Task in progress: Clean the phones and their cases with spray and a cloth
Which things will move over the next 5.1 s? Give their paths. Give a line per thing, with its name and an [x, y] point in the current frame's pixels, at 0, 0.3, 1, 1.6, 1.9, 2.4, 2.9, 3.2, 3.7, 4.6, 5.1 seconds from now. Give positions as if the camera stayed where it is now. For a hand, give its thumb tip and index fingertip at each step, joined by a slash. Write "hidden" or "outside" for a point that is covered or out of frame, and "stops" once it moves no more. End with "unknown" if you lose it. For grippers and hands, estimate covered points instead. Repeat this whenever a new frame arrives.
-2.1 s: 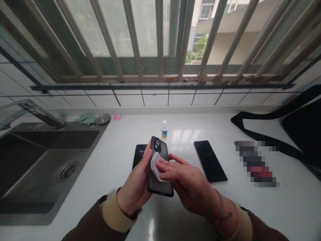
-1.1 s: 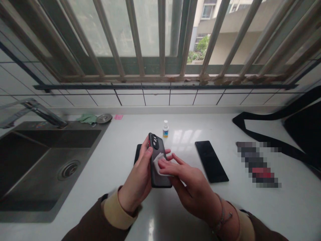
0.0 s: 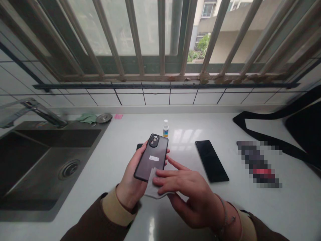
translucent black phone case: [152, 159] [156, 167] [148, 155] [156, 173] [161, 167] [152, 160] [145, 153] [153, 157] [171, 165] stops
small grey cleaning cloth: [156, 185] [189, 145] [179, 170] [183, 150] [178, 152] [170, 159] [160, 177] [175, 190] [176, 168] [196, 151] [198, 156]
left hand: [149, 146]/[163, 145] [155, 147]/[170, 149] [144, 145]/[157, 141] [157, 150]/[174, 155] [160, 151]/[162, 145] unknown
right hand: [171, 193]/[158, 193] [196, 145]/[189, 140] [186, 157]/[178, 156] [189, 147]/[181, 146] [182, 149]/[174, 146] [175, 155]/[170, 155] [165, 173]/[158, 176] [174, 172]/[169, 180] [177, 157]/[172, 159] [202, 146]/[200, 149] [200, 148]/[199, 149]

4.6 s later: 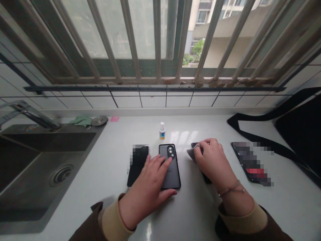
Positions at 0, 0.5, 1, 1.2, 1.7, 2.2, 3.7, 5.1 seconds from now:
small grey cleaning cloth: [193, 153] [194, 158] [189, 155] hidden hidden hidden [165, 159] [162, 162]
black phone with barcode sticker: [207, 162] [207, 163] [204, 162] [204, 162] [204, 165] hidden [165, 174] [162, 168]
left hand: [174, 193]/[174, 161] [174, 191]/[181, 166] [173, 187]/[180, 165] [172, 186]/[179, 164] [172, 182]/[179, 165] [196, 208]/[181, 158] [159, 152]/[177, 155] [155, 152]/[168, 150]

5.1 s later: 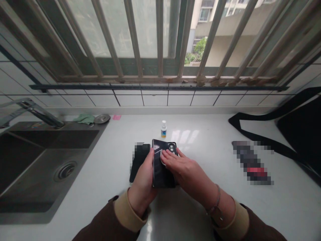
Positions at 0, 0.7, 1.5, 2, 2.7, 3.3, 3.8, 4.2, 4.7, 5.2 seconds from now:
small grey cleaning cloth: [164, 159] [171, 146] [175, 151] [181, 150] [163, 164] [167, 153] [175, 146] [180, 143] [165, 160] [175, 147]
black phone with barcode sticker: [164, 164] [168, 164] [175, 181] [169, 165] [150, 155] [161, 159] [178, 172] [178, 173] [157, 150] [177, 170]
left hand: [156, 149]/[169, 148] [160, 148]/[174, 146] [172, 157]/[187, 171] [163, 148]/[173, 153] [158, 147]/[153, 146] [157, 148]/[171, 149] [173, 158]/[182, 159] [178, 166]/[187, 163] [155, 145]/[163, 144] [175, 162]/[182, 155]
right hand: [172, 165]/[159, 159] [177, 157]/[167, 146] [183, 149]/[175, 146] [183, 146]/[174, 141] [170, 176]/[160, 165] [172, 169]/[160, 157] [181, 161]/[172, 147] [185, 157]/[178, 142] [174, 176]/[162, 163] [181, 161]/[173, 145]

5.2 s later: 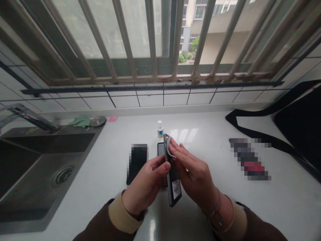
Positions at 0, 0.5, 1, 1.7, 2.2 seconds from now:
small grey cleaning cloth: [170, 147] [165, 151] [168, 154] [168, 162] [174, 151]
black phone with barcode sticker: [172, 171] [162, 158] [154, 151] [143, 145] [170, 168]
left hand: [170, 163]/[178, 155] [163, 154]/[167, 148] [156, 150]/[155, 142] [162, 159]/[139, 142] [174, 163]/[172, 152]
right hand: [176, 161]/[167, 146] [172, 161]/[162, 150] [173, 154]/[164, 155] [170, 152]/[164, 159] [180, 159]/[172, 146]

